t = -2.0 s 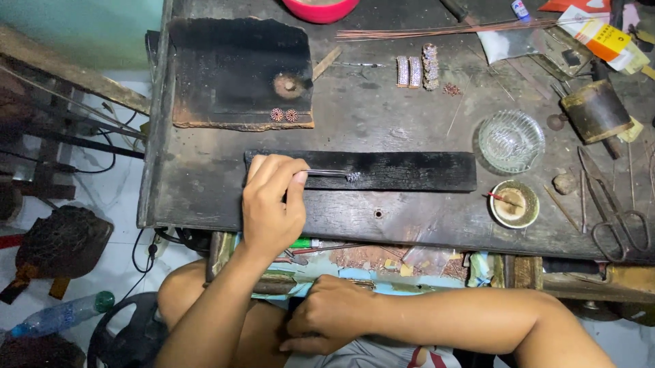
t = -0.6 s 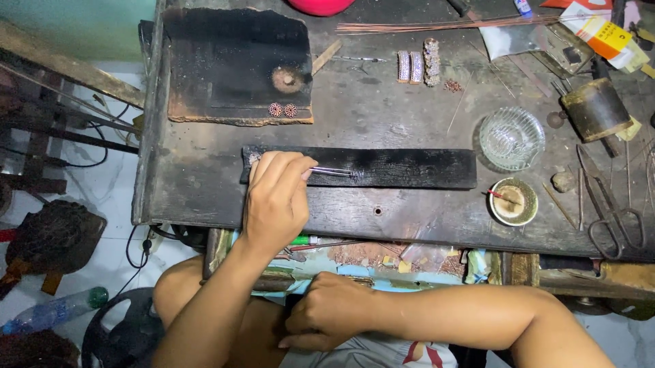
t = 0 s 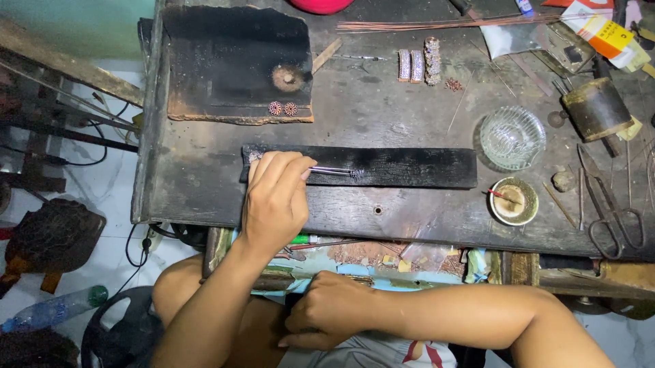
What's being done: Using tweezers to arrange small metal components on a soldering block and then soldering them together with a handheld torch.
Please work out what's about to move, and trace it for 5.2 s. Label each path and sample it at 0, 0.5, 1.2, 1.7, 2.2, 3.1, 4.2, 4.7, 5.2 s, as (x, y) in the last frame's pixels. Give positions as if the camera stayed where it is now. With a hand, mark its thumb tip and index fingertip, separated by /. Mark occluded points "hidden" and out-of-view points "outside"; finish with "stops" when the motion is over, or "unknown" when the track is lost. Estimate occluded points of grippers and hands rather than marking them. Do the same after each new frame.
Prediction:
left hand: (297, 172)/(313, 167) (296, 173)/(312, 168) (297, 171)/(312, 166) (292, 158)/(314, 156) (293, 159)/(314, 157) (290, 165)/(312, 162) stops

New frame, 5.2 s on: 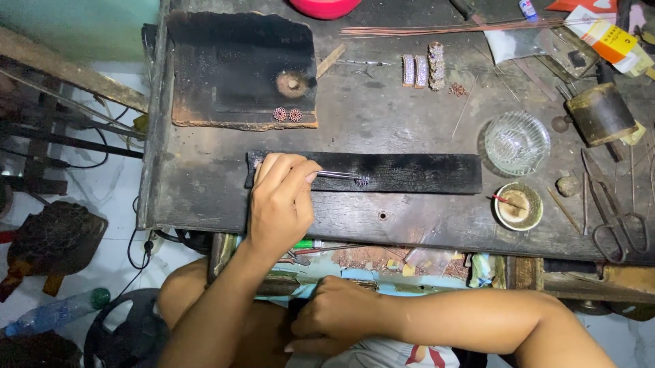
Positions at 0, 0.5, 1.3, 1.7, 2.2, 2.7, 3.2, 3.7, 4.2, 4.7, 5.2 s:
metal tweezers: (326, 174) (327, 173) (324, 169) (332, 176) (310, 190) (307, 187) (312, 226) (346, 242) (352, 238) stops
round ribbed glass dish: (516, 143) (516, 143) (516, 143) (516, 143) (516, 143) (522, 145) (420, 218) (402, 222) stops
left hand: (298, 174)/(317, 172) (300, 172)/(317, 170) (302, 170)/(316, 165) (316, 183)/(320, 177) (315, 190)/(310, 191) (311, 189)/(305, 187) (328, 221)/(324, 221) (356, 245)/(355, 234) (361, 245)/(357, 233) stops
right hand: (287, 348)/(315, 333) (287, 349)/(312, 333) (289, 346)/(316, 330) (289, 349)/(310, 335) (511, 173)/(558, 117) (505, 174)/(558, 100) (402, 249)/(452, 179) (378, 248)/(430, 196) (376, 248)/(424, 200) (377, 248)/(422, 204) (378, 247)/(420, 205)

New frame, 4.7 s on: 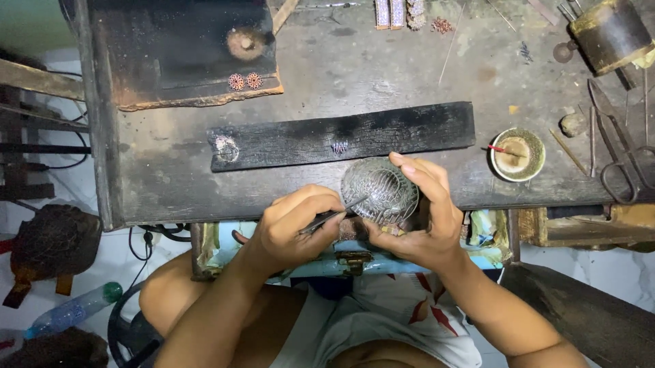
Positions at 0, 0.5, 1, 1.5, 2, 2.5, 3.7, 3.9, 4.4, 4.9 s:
metal tweezers: (334, 215) (334, 214) (278, 184) (291, 177) (293, 176) stops
round ribbed glass dish: (380, 191) (380, 191) (440, 177) (532, 91) stops
left hand: (341, 222)/(340, 207) (341, 219)/(340, 206) (289, 177)/(287, 177) (299, 171)/(298, 171) (301, 171)/(302, 171) stops
right hand: (362, 221)/(405, 168) (362, 221)/(403, 170) (414, 210)/(492, 144) (499, 112)/(603, 54) (446, 161)/(482, 124) (317, 239)/(319, 183) (314, 235)/(313, 181) (314, 234)/(314, 180) (315, 235)/(315, 180) (316, 235)/(319, 180)

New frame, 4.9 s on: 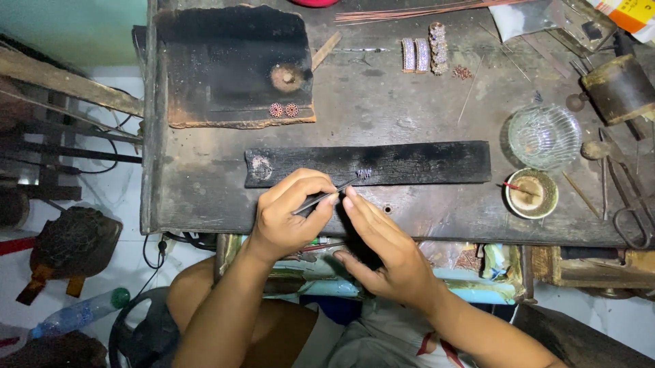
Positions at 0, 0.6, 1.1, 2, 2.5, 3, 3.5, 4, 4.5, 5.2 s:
metal tweezers: (325, 196) (326, 196) (327, 196) (327, 196) (327, 196) (326, 196) (326, 196) (326, 195) (323, 198) (331, 212)
left hand: (332, 194)/(332, 191) (332, 193)/(332, 191) (331, 193)/(331, 191) (332, 193)/(332, 191) (331, 193)/(331, 191) (331, 193)/(331, 191) (331, 193)/(331, 191) (331, 193)/(331, 192) (330, 197)/(328, 195) (108, 236)/(120, 232)

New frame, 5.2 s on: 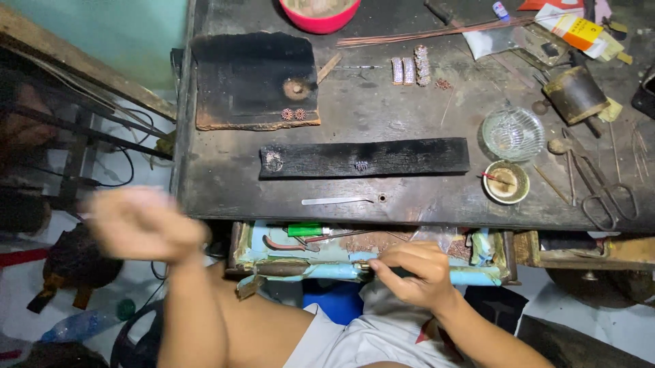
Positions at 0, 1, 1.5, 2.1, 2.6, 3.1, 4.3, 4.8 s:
metal tweezers: (337, 200) (337, 200) (337, 200) (337, 200) (337, 200) (337, 200) (374, 234) (421, 170)
handheld gas torch: hidden (244, 283) (390, 254) (383, 268) (382, 268) (338, 251) (329, 250) (336, 244)
green lighter: (307, 230) (307, 230) (305, 233) (350, 226) (365, 216) (286, 231) stops
left hand: (152, 200)/(160, 200) (279, 317)/(276, 313) (313, 241)/(307, 233) (344, 208)/(360, 247) (364, 206)/(379, 229) (330, 302)/(325, 282) (328, 294)/(322, 282) (333, 294)/(326, 283)
right hand: (370, 260)/(380, 271) (310, 335)/(292, 287) (384, 314)/(387, 276) (376, 337)/(393, 300) (370, 332)/(390, 296) (336, 328)/(342, 279) (367, 260)/(376, 245) (426, 193)/(438, 185)

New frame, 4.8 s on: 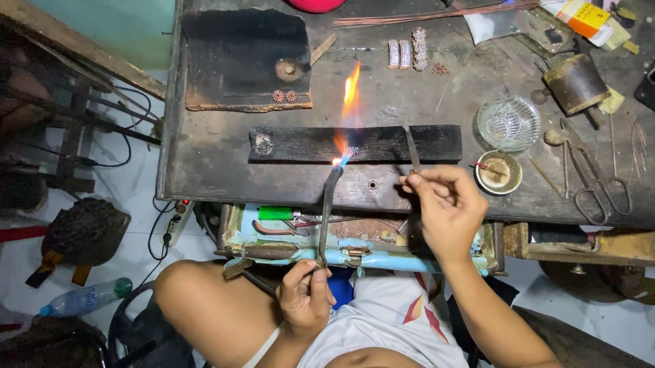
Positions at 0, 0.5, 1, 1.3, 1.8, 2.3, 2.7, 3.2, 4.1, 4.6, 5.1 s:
metal tweezers: (413, 155) (394, 160) (393, 166) stops
right hand: (415, 177)/(427, 170) (414, 171)/(411, 164) (410, 170)/(406, 165) (410, 170)/(405, 165) stops

